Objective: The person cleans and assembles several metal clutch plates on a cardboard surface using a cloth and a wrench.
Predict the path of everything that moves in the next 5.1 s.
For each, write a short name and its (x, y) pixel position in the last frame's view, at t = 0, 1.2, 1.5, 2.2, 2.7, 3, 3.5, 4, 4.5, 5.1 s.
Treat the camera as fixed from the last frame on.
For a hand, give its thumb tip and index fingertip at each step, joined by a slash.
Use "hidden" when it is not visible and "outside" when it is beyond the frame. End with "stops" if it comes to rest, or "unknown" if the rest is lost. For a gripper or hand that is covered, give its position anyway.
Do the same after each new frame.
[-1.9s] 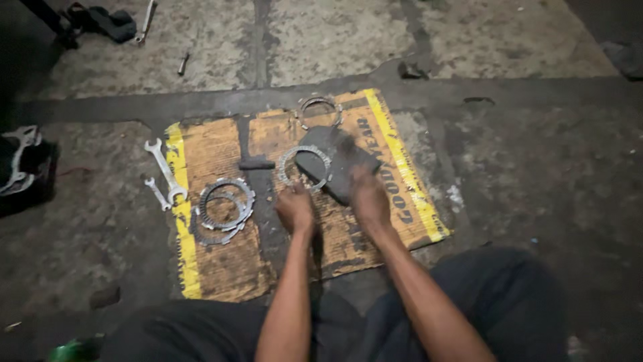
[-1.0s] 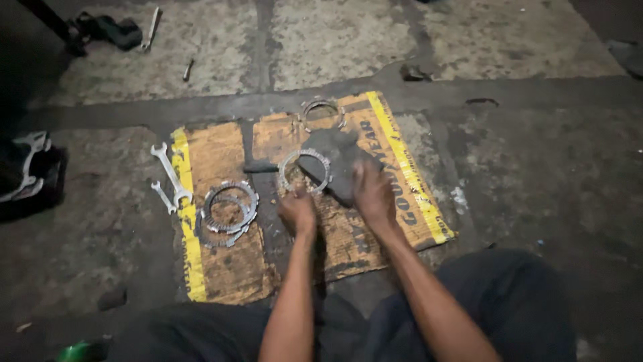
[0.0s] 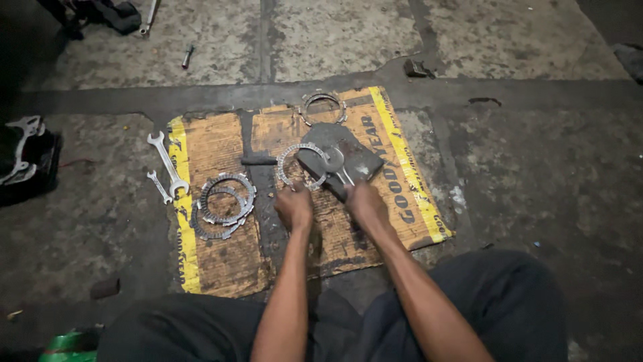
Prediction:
large open-end wrench: (345, 178) (359, 167) (342, 182) (347, 180) (359, 148) (357, 164) (372, 143) (349, 171) (364, 144) (353, 169)
right hand: (345, 184)/(352, 191) (354, 171)/(361, 180) (344, 180)/(350, 186) (349, 176)/(356, 180) (356, 170)/(364, 170) (354, 173)/(359, 177) (369, 158)/(377, 162) (347, 179)/(354, 183) (359, 167)/(367, 159) (348, 175)/(353, 180)

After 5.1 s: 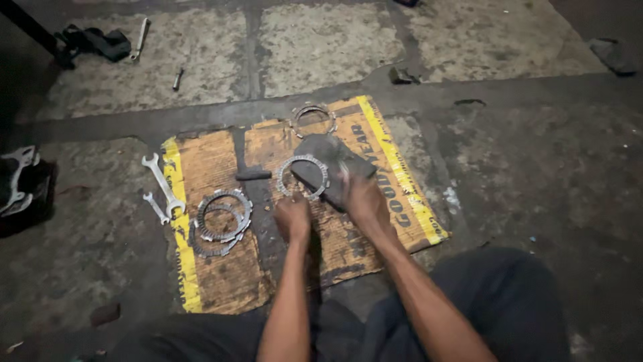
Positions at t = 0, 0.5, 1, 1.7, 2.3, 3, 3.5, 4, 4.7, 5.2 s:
large open-end wrench: (347, 175) (361, 157) (340, 180) (342, 177) (347, 180) (349, 179) (348, 170) (366, 149) (363, 146) (341, 189)
right hand: (342, 181)/(348, 186) (352, 172)/(355, 172) (339, 185)/(347, 194) (342, 183)/(351, 187) (355, 168)/(352, 172) (350, 172)/(357, 171) (346, 185)/(355, 192) (360, 162)/(364, 168) (356, 162)/(361, 167) (346, 192)/(353, 190)

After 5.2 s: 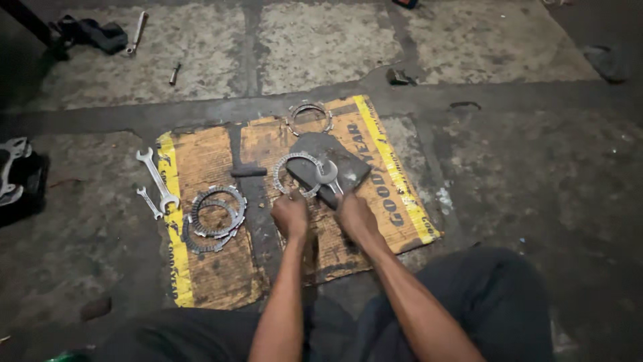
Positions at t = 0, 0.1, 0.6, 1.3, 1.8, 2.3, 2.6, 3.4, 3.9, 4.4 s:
large open-end wrench: (337, 189) (348, 173) (358, 154) (363, 153) (338, 182) (355, 147) (348, 156) (350, 164) (334, 181) (353, 146)
right hand: (341, 192)/(348, 190) (344, 183)/(350, 189) (354, 169)/(359, 167) (356, 165)/(362, 167) (336, 192)/(342, 195) (347, 171)/(352, 171) (341, 177)/(348, 179) (342, 180)/(346, 180) (339, 185)/(346, 189) (346, 169)/(350, 171)

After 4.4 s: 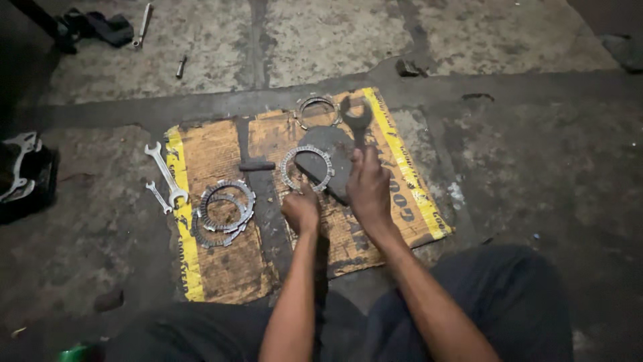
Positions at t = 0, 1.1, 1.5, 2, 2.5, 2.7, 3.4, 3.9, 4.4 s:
large open-end wrench: (360, 142) (360, 144) (352, 168) (343, 171) (362, 149) (348, 173) (341, 180) (351, 145) (359, 169)
right hand: (352, 165)/(356, 168) (353, 159)/(356, 159) (355, 169)/(359, 169) (340, 183)/(347, 187) (355, 164)/(357, 169) (343, 184)/(349, 189) (342, 190)/(346, 190) (343, 172)/(350, 170) (360, 181)/(357, 169)

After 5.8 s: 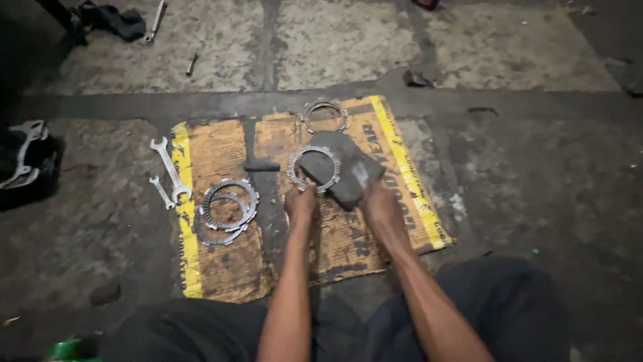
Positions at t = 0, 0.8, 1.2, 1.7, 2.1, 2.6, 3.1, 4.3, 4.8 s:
large open-end wrench: (362, 177) (353, 179) (363, 165) (365, 156) (353, 174) (347, 182) (352, 172) (353, 151) (351, 183)
right hand: (374, 170)/(375, 165) (357, 191)/(361, 191) (364, 185)/(370, 179) (369, 168)/(374, 157) (362, 178)/(365, 164) (351, 199)/(355, 196) (359, 191)/(363, 182) (357, 179)/(361, 170) (357, 190)/(358, 183)

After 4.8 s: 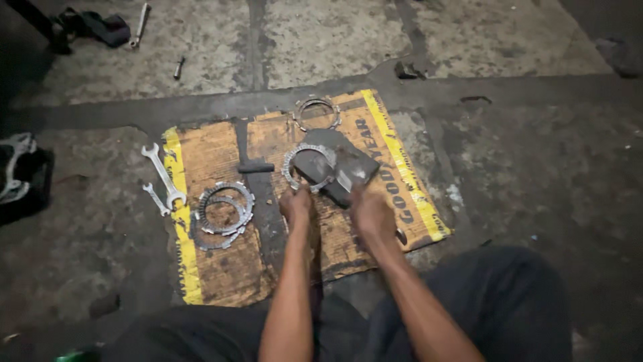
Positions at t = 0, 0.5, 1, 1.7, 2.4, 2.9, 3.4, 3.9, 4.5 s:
left hand: (305, 184)/(301, 192) (306, 181)/(302, 186) (303, 182)/(303, 189) (309, 179)/(303, 181) (307, 179)/(303, 187) (308, 182)/(309, 188) stops
right hand: (351, 188)/(353, 181) (348, 183)/(354, 180) (346, 199)/(347, 185) (348, 206)/(354, 198) (341, 210)/(350, 205) (345, 205)/(351, 197) (343, 201)/(348, 202) (345, 195)/(350, 194) (344, 202)/(349, 203)

